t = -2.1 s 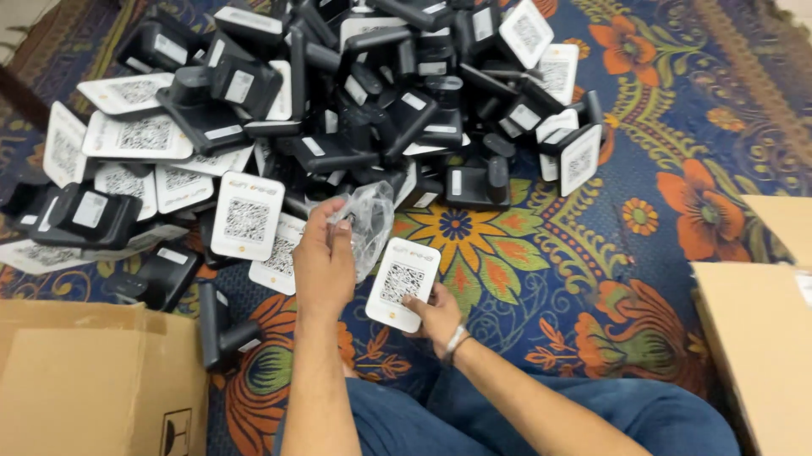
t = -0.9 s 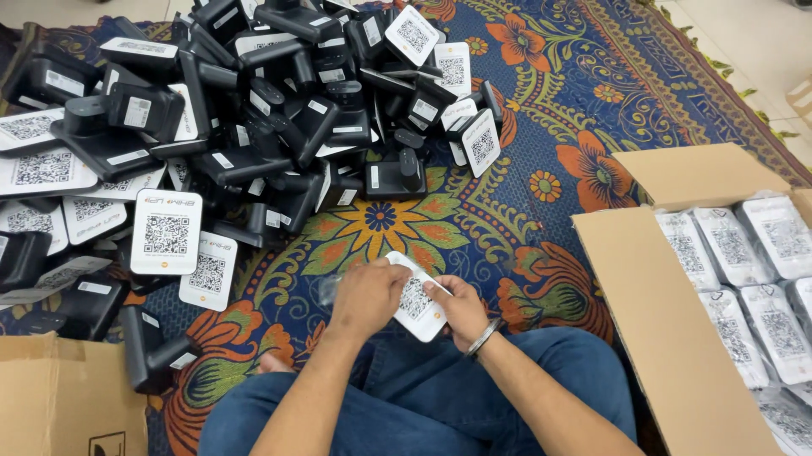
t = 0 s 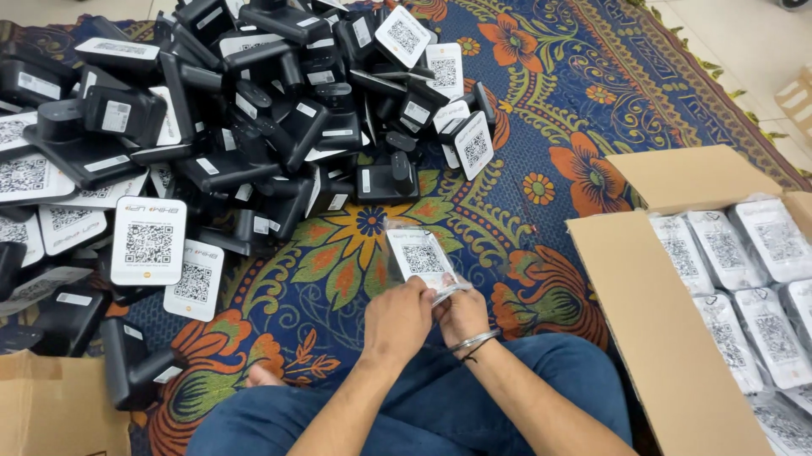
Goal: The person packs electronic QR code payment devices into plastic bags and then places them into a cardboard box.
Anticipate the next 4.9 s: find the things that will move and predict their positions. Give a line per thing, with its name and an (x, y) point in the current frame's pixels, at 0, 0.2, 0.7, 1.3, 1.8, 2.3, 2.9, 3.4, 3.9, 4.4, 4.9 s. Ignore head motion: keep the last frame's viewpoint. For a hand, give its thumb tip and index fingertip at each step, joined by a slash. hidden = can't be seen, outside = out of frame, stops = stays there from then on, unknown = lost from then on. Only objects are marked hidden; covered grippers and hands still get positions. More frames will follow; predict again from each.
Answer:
QR code payment device: (421, 260) (424, 253) (389, 261) (385, 271) (402, 281) (411, 262) (435, 254) (738, 298) outside (755, 421) (750, 409)
clear plastic bag: (420, 260) (425, 271) (397, 280) (407, 283) (403, 290) (407, 261) (431, 252) (732, 293) outside (755, 421) (750, 409)
left hand: (433, 296)/(425, 300) (423, 286)/(420, 306) (396, 277)/(404, 281) (388, 272)/(386, 279) (382, 307)/(371, 291) (383, 285)/(384, 281) (418, 275)/(421, 257) (699, 329)/(710, 301) (810, 439)/outside (749, 385)/(747, 367) (749, 387)/(747, 372)
right hand: (445, 279)/(436, 272) (449, 270)/(438, 261) (435, 269)/(445, 266) (483, 254)/(454, 268) (421, 301)/(435, 290) (430, 288)/(420, 261) (450, 287)/(442, 280) (694, 321)/(797, 304) outside (751, 454)/(791, 412) (743, 452)/(784, 397)

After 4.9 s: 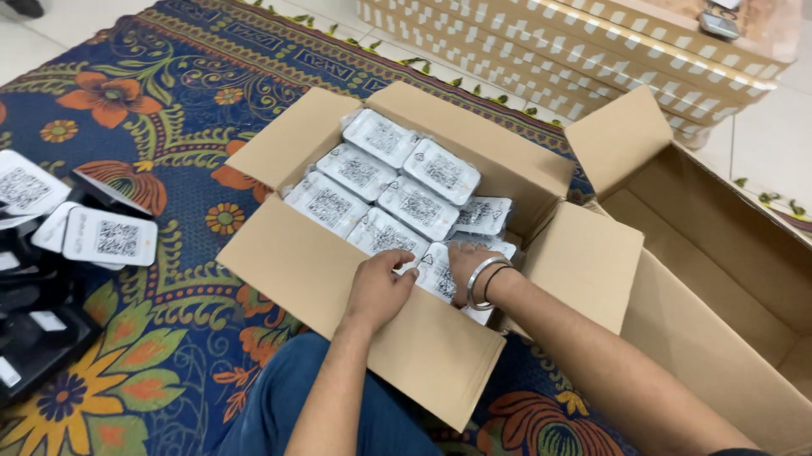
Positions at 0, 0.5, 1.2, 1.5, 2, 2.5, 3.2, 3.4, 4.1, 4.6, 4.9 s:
left hand: (409, 273)/(406, 260) (249, 323)/(252, 318) outside outside outside outside unknown
right hand: (452, 308)/(452, 246) (356, 273)/(341, 259) outside outside outside outside outside unknown

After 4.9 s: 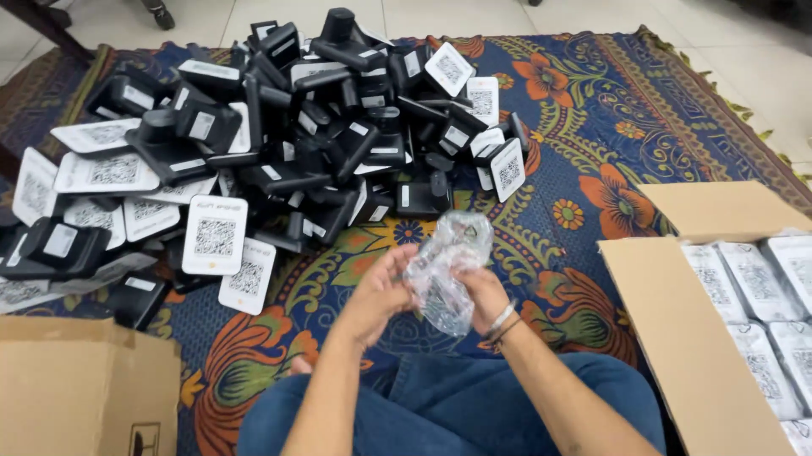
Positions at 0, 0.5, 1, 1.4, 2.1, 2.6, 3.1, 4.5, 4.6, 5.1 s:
QR code payment device: (414, 284) (414, 284) (414, 284) (414, 284) (418, 274) (413, 283) (412, 310) (409, 286) (410, 283) (416, 277)
clear plastic bag: (449, 270) (423, 275) (416, 261) (411, 266) (363, 271) (369, 285) (364, 295) (402, 279) (405, 276) (419, 271)
left hand: (417, 299)/(418, 257) (401, 281)/(398, 268) (385, 286)/(379, 268) (387, 292)/(381, 273) (379, 260)/(361, 270) (370, 271)/(369, 271) (368, 270)/(358, 271) (451, 307)/(449, 305) (452, 302)/(452, 299) (467, 310)/(470, 304)
right hand: (457, 275)/(451, 260) (454, 276)/(458, 266) (454, 282)/(462, 270) (444, 289)/(449, 284) (435, 255)/(448, 241) (437, 251)/(433, 251) (432, 263)/(439, 288) (442, 306)/(430, 306) stops

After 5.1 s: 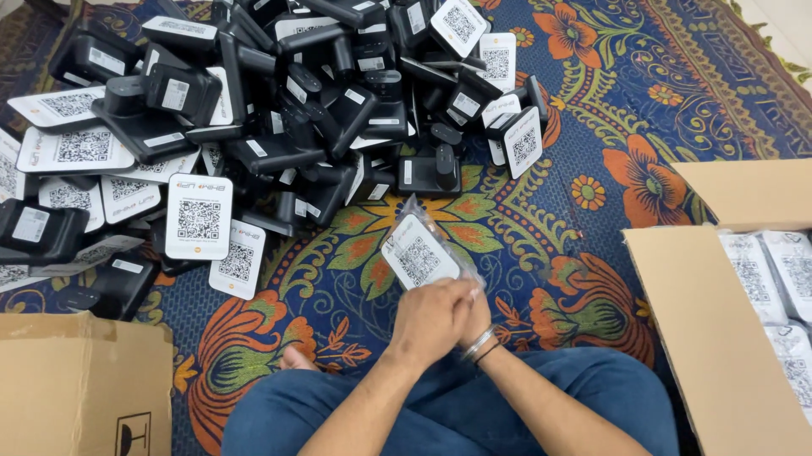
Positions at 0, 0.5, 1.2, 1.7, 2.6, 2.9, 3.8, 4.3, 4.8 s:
QR code payment device: (420, 255) (421, 247) (383, 240) (377, 243) (368, 240) (415, 265) (430, 270) (416, 265) (440, 269)
clear plastic bag: (422, 251) (431, 263) (400, 264) (394, 268) (389, 265) (412, 291) (426, 274) (412, 264) (434, 264)
left hand: (473, 299)/(477, 290) (448, 266)/(454, 286) (396, 250)/(397, 247) (381, 247)/(391, 250) (375, 245)/(383, 258) (409, 258)/(414, 268) (407, 276)/(389, 276) (409, 269)/(413, 271) (430, 282)/(436, 272)
right hand: (449, 290)/(436, 283) (449, 280)/(439, 271) (410, 344)/(414, 334) (449, 282)/(449, 273) (474, 265)/(472, 260) (431, 287)/(423, 298) (445, 279)/(453, 257) (447, 287)/(444, 262) (441, 290)/(437, 276)

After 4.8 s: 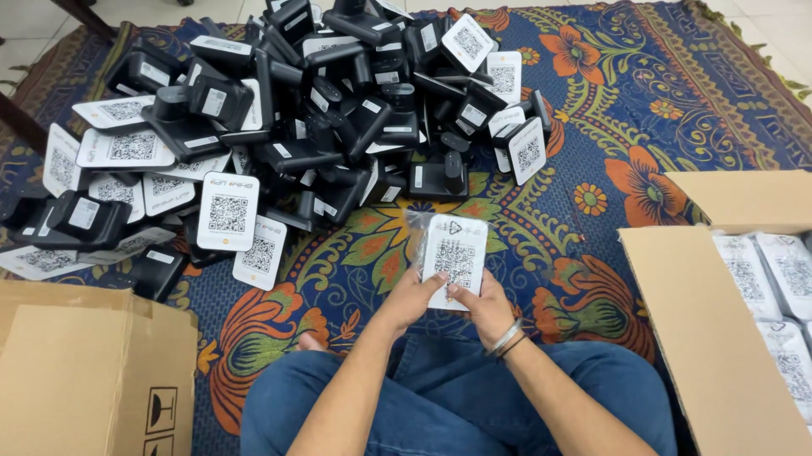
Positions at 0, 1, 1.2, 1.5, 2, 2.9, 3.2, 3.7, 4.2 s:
QR code payment device: (453, 262) outside outside outside outside stops
clear plastic bag: (448, 258) outside outside outside outside stops
left hand: (443, 275)/(449, 267) (811, 371)/(796, 328) outside outside (784, 422)/(780, 419) (493, 226)/(483, 226) (272, 267)/(270, 282) (46, 352)/(34, 335) outside
right hand: (454, 282)/(450, 270) (781, 372)/outside outside outside outside (597, 300)/(606, 283) (385, 303)/(389, 284) (146, 341)/(139, 327) outside

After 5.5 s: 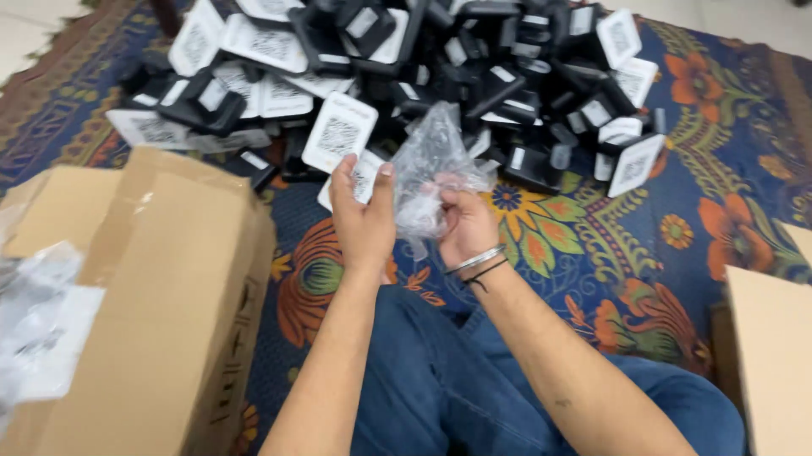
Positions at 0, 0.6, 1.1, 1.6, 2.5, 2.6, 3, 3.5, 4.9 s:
clear plastic bag: (431, 175) (543, 249) (554, 228) (538, 233) (525, 233) (516, 238) (498, 217) (484, 203) (473, 243)
QR code payment device: (535, 165) (535, 165) (535, 165) (535, 165) (535, 165) (535, 165) (530, 166) (553, 230) (543, 287)
left hand: (378, 168)/(358, 158) (519, 253)/(526, 246) (536, 242)/(507, 212) (527, 267)/(509, 236) (514, 240)/(509, 212) (504, 227)/(500, 214) (471, 194)/(473, 191) (478, 175)/(451, 197) (495, 219)/(490, 220)
right hand: (447, 192)/(439, 177) (588, 248)/(573, 240) (566, 254)/(573, 251) (559, 262)/(564, 260) (536, 264)/(538, 257) (519, 269)/(522, 252) (538, 175)/(583, 157) (574, 218)/(586, 196) (586, 307)/(570, 288)

